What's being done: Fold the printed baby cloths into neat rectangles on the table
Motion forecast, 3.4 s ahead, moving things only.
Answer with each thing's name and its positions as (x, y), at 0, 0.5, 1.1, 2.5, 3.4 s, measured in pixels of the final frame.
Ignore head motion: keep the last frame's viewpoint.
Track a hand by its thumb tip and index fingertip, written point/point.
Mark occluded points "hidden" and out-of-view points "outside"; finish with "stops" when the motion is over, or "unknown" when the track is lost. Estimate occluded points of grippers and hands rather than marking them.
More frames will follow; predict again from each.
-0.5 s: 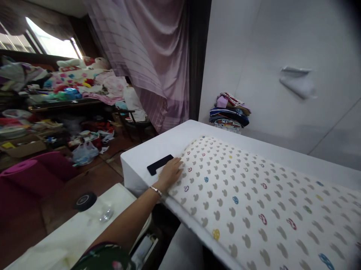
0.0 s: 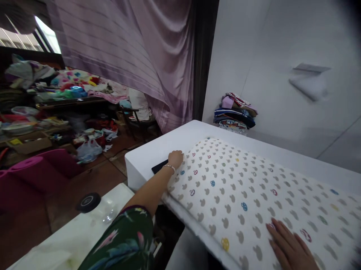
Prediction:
white mushroom-print baby cloth: (262, 199) (265, 202) (281, 216) (261, 195) (250, 184)
left hand: (183, 154)/(182, 155) (186, 153)/(184, 152) (188, 152)/(185, 152) (187, 167)/(188, 176) (180, 183)/(179, 176)

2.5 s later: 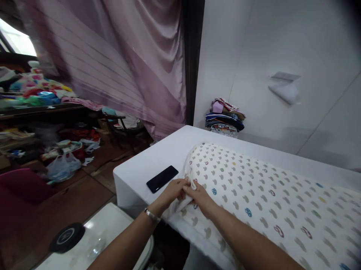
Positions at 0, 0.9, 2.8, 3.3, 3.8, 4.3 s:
white mushroom-print baby cloth: (265, 199) (252, 188) (263, 208) (297, 218) (298, 222) (299, 227)
left hand: (189, 178)/(190, 187) (182, 197)/(180, 189) (280, 259)/(277, 262) outside unknown
right hand: (184, 187)/(183, 184) (180, 184)/(176, 189) (271, 167)/(274, 164) outside unknown

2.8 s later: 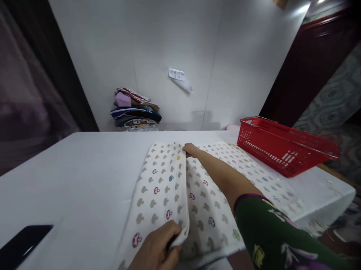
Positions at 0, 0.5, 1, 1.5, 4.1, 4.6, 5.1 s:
white mushroom-print baby cloth: (186, 187) (216, 170) (218, 171) (220, 172) (207, 143) (174, 140) (166, 176)
left hand: (186, 241)/(185, 246) (282, 200)/(281, 200) unknown
right hand: (182, 151)/(182, 149) (232, 143)/(230, 142) unknown

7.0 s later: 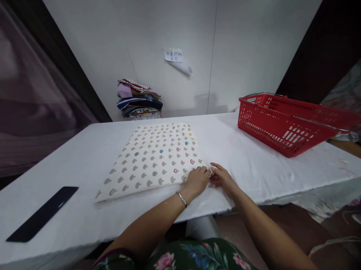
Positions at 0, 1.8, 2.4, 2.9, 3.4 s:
white mushroom-print baby cloth: (158, 157) (159, 166) (163, 166) stops
left hand: (208, 177)/(208, 174) (79, 210)/(87, 201) (130, 176)/(130, 167) stops
right hand: (210, 169)/(209, 164) (213, 180)/(213, 173) (186, 134)/(188, 132) (183, 137)/(182, 136) (185, 131)/(185, 133)

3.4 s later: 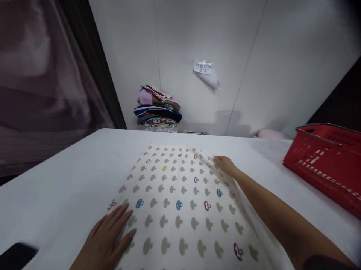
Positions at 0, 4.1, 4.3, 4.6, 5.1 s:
right hand: (214, 160)/(213, 162) (206, 155)/(208, 150) (208, 154)/(210, 149) (211, 160)/(214, 154) (219, 225)/(219, 202)

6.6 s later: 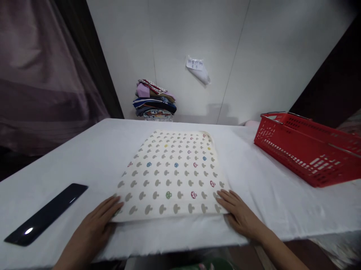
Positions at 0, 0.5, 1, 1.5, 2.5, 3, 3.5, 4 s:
white mushroom-print baby cloth: (175, 171) (175, 171) (175, 171) (165, 172) stops
left hand: (111, 221)/(123, 203) (90, 222)/(108, 203) (157, 202)/(160, 193) (221, 175)/(218, 175) (210, 167)/(211, 170) (211, 167)/(211, 170) (211, 167)/(211, 170) (214, 168)/(213, 167)
right hand: (231, 214)/(215, 199) (228, 215)/(212, 205) (227, 176)/(223, 174) (218, 166)/(218, 159) (217, 168)/(220, 171) (220, 164)/(219, 167) (218, 169)/(218, 171) (218, 169)/(220, 169)

